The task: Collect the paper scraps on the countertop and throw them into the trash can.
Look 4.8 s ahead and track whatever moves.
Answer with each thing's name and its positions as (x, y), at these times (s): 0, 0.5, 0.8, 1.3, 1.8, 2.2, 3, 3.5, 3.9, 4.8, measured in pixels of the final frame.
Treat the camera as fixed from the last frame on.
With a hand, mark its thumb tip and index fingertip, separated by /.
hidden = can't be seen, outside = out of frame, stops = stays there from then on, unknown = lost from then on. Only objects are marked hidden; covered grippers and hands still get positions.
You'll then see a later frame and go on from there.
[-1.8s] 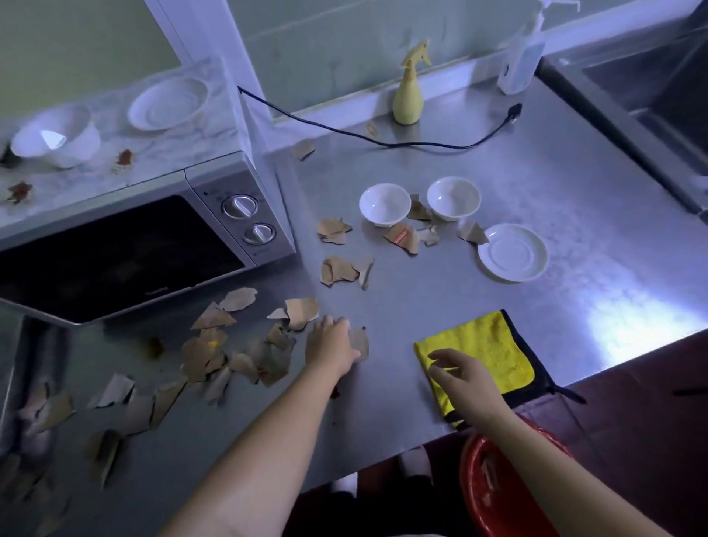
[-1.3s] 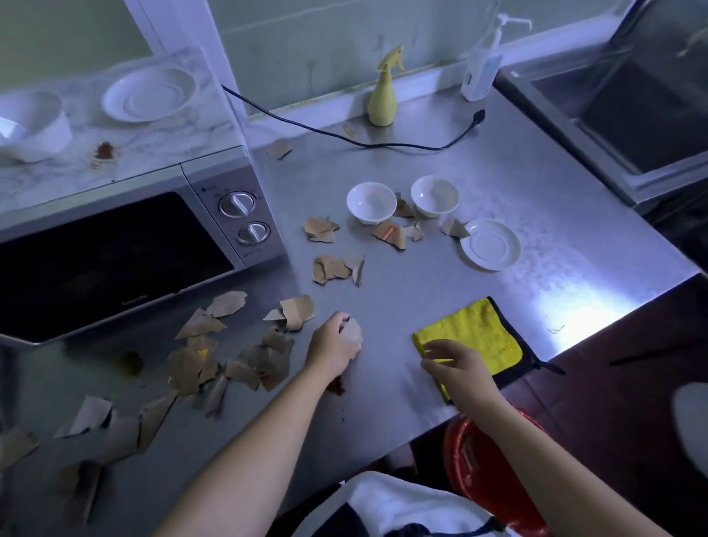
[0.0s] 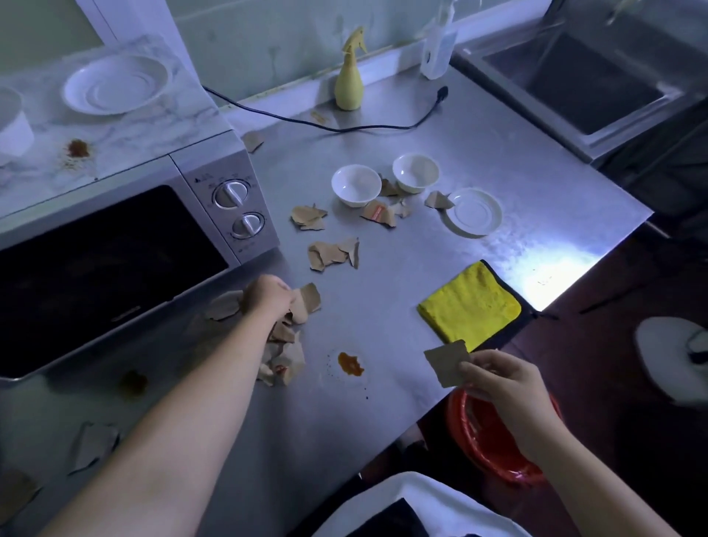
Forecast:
bunch of brown paper scraps: (448, 363) (387, 346) (341, 357) (339, 379) (380, 366) (422, 317) (432, 294) (372, 338) (360, 360) (340, 363)
tan paper scrap: (305, 300) (344, 324) hidden hidden hidden hidden hidden hidden hidden hidden
small pale paper scrap: (283, 304) (283, 304) (283, 304) (283, 304) (283, 304) (292, 297) (322, 292) (372, 334) hidden hidden
narrow pale paper scrap: (233, 398) (233, 398) (233, 398) (233, 398) (233, 398) (233, 398) (233, 398) (233, 398) (233, 398) (214, 397)
left hand: (291, 296)/(292, 296) (325, 321)/(326, 316) (312, 359)/(314, 351) (325, 382)/(321, 368) (369, 358)/(367, 346) (286, 297)/(281, 282) (320, 296)/(322, 295) (369, 351)/(361, 349) (361, 372)/(354, 376) (217, 405)/(215, 409)
right hand: (459, 367)/(460, 368) (400, 348)/(400, 344) (354, 359)/(356, 357) (353, 381)/(350, 353) (397, 360)/(394, 351) (437, 317)/(437, 309) (449, 289)/(450, 285) (394, 329)/(385, 323) (376, 350)/(367, 342) (350, 358)/(349, 350)

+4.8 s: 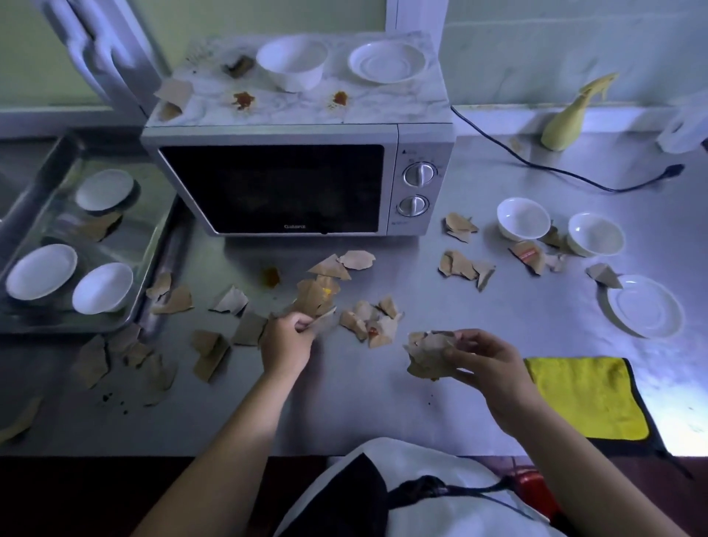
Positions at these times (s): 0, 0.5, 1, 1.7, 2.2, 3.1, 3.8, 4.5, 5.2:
bunch of brown paper scraps: (430, 354) (331, 361) (328, 388) (404, 409) (484, 378) (470, 372) (481, 358) (563, 366) (489, 368)
red-marked paper scrap: (381, 330) (381, 330) (381, 330) (381, 330) (379, 329) (431, 354) (452, 352) hidden hidden
small brown paper scrap: (388, 307) (388, 307) (388, 307) (388, 307) (388, 307) hidden hidden (422, 337) (474, 369)
left hand: (318, 326)/(315, 328) (314, 356)/(322, 337) (318, 378)/(329, 366) (401, 396)/(406, 387) (382, 343)/(375, 329) (449, 384)/(440, 359) (471, 368)/(470, 334) (426, 332)/(421, 328) (480, 375)/(480, 365)
right hand: (445, 354)/(449, 347) (346, 357)/(347, 345) (348, 381)/(340, 370) (421, 407)/(431, 403) (497, 382)/(511, 376) (476, 367)/(482, 359) (484, 358)/(489, 353) (574, 372)/(583, 367) (497, 369)/(491, 363)

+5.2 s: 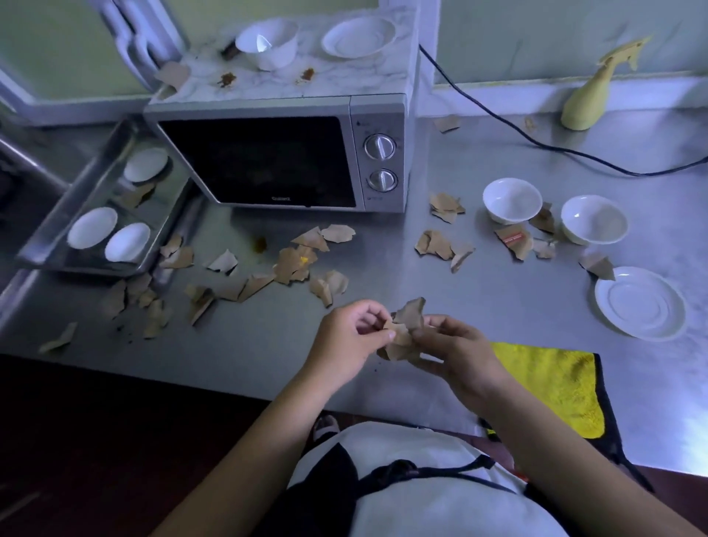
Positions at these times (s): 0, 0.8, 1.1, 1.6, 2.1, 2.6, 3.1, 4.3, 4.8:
bunch of brown paper scraps: (404, 331) (274, 335) (237, 332) (221, 324) (213, 309) (247, 312) (343, 327) (408, 304) (500, 320)
brown paper scrap: (321, 290) (321, 290) (321, 290) (305, 281) (217, 307) hidden hidden hidden hidden
left hand: (393, 337)/(391, 327) (269, 340)/(267, 326) (229, 336)/(227, 324) (211, 329)/(211, 316) (219, 315)/(215, 299) (240, 313)/(243, 301) (317, 293)/(318, 289) (395, 290)/(399, 282) (446, 243)/(437, 228)
right hand: (413, 334)/(409, 328) (282, 327)/(286, 319) (325, 291)/(336, 286) (306, 285)/(305, 287) (222, 308)/(215, 308) (258, 315)/(273, 304) (345, 331)/(347, 327) (413, 307)/(422, 298) (504, 328)/(522, 318)

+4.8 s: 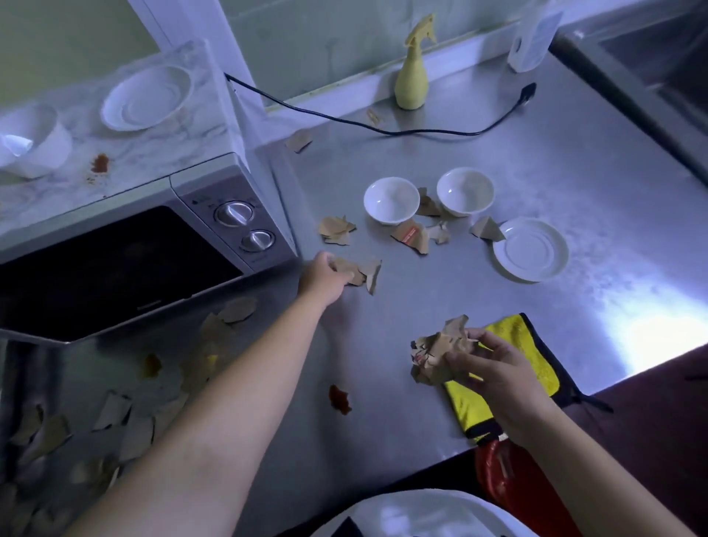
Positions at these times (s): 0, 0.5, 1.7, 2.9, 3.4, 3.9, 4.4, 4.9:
bunch of brown paper scraps: (439, 352) (461, 338) (492, 335) (386, 418) (321, 409) (297, 342) (287, 356) (295, 374)
cluster of brown paper scraps: (352, 272) (344, 297) (377, 277) hidden hidden hidden hidden hidden
left hand: (352, 272)/(337, 259) (349, 286)/(330, 287) (377, 277)/(372, 257) (382, 433)/(378, 404) (312, 423)/(301, 402) (291, 353)/(280, 339) (283, 366)/(271, 354) (293, 386)/(278, 376)
right hand: (446, 356)/(458, 343) (467, 344)/(469, 327) (499, 342)/(504, 327) (397, 420)/(404, 387) (374, 370)/(373, 364) (331, 248)/(331, 225) (338, 244)/(330, 242) (334, 238)/(339, 240)

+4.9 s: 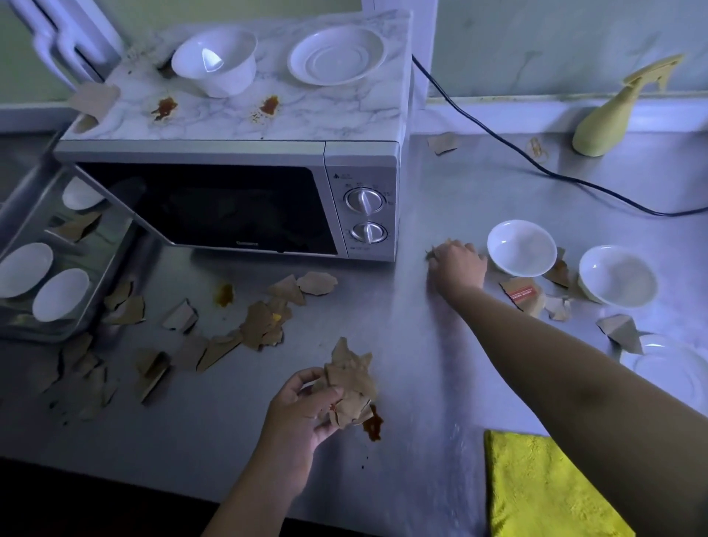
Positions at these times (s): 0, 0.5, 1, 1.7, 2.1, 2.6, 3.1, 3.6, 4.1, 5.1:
bunch of brown paper scraps: (350, 384) (328, 404) (341, 399) (393, 442) (372, 408) (343, 384) (345, 395) (406, 400) (462, 401) (426, 406)
jagged brown paper scrap: (435, 255) (432, 257) (405, 378) (393, 452) (379, 399) hidden hidden hidden hidden hidden
triangular paper scrap: (434, 263) (434, 263) (434, 263) (434, 263) (434, 263) (434, 263) (431, 267) (470, 370) (467, 394) hidden
left hand: (344, 396)/(332, 375) (318, 415)/(309, 396) (327, 408)/(326, 389) (377, 464)/(393, 418) (366, 397)/(370, 383) (329, 383)/(326, 367) (334, 396)/(326, 379) (386, 399)/(405, 385) (452, 419)/(465, 385) (415, 412)/(410, 370)
right hand: (439, 259)/(442, 262) (447, 258)/(443, 262) (420, 379)/(411, 376) (395, 485)/(392, 459) (381, 450)/(381, 436) (423, 270)/(440, 259) (426, 262)/(439, 276) (462, 400)/(465, 395) (496, 408)/(496, 413) (531, 293)/(555, 293)

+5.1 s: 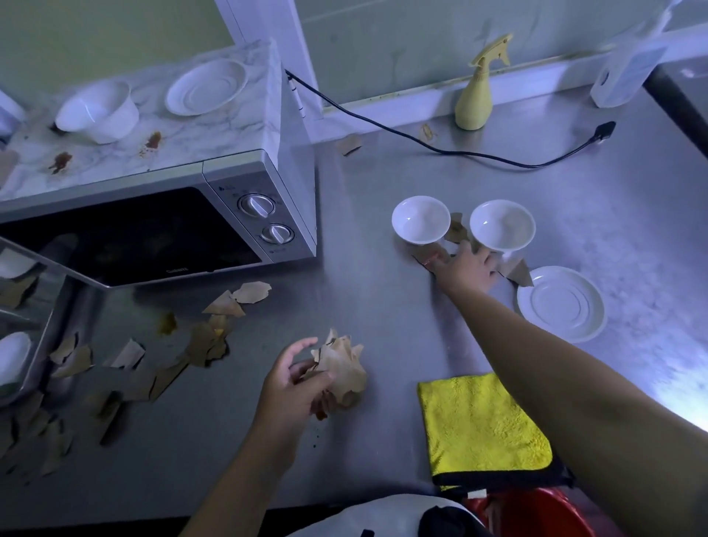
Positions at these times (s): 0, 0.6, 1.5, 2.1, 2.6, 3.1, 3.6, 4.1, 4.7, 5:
bunch of brown paper scraps: (340, 369) (342, 374) (370, 349) (398, 434) (455, 510) outside (499, 532) stops
paper scrap with red label: (429, 256) (423, 313) (299, 394) hidden hidden hidden hidden hidden hidden hidden
left hand: (331, 377)/(321, 342) (325, 383)/(316, 348) (287, 400)/(303, 365) (286, 517)/(316, 470) outside outside outside outside (494, 299)/(517, 272) (511, 280)/(522, 273)
right hand: (435, 256)/(458, 252) (434, 318)/(436, 320) (285, 433)/(290, 405) (308, 514)/(321, 489) outside outside outside outside (598, 463)/(587, 451) (576, 445)/(572, 436)

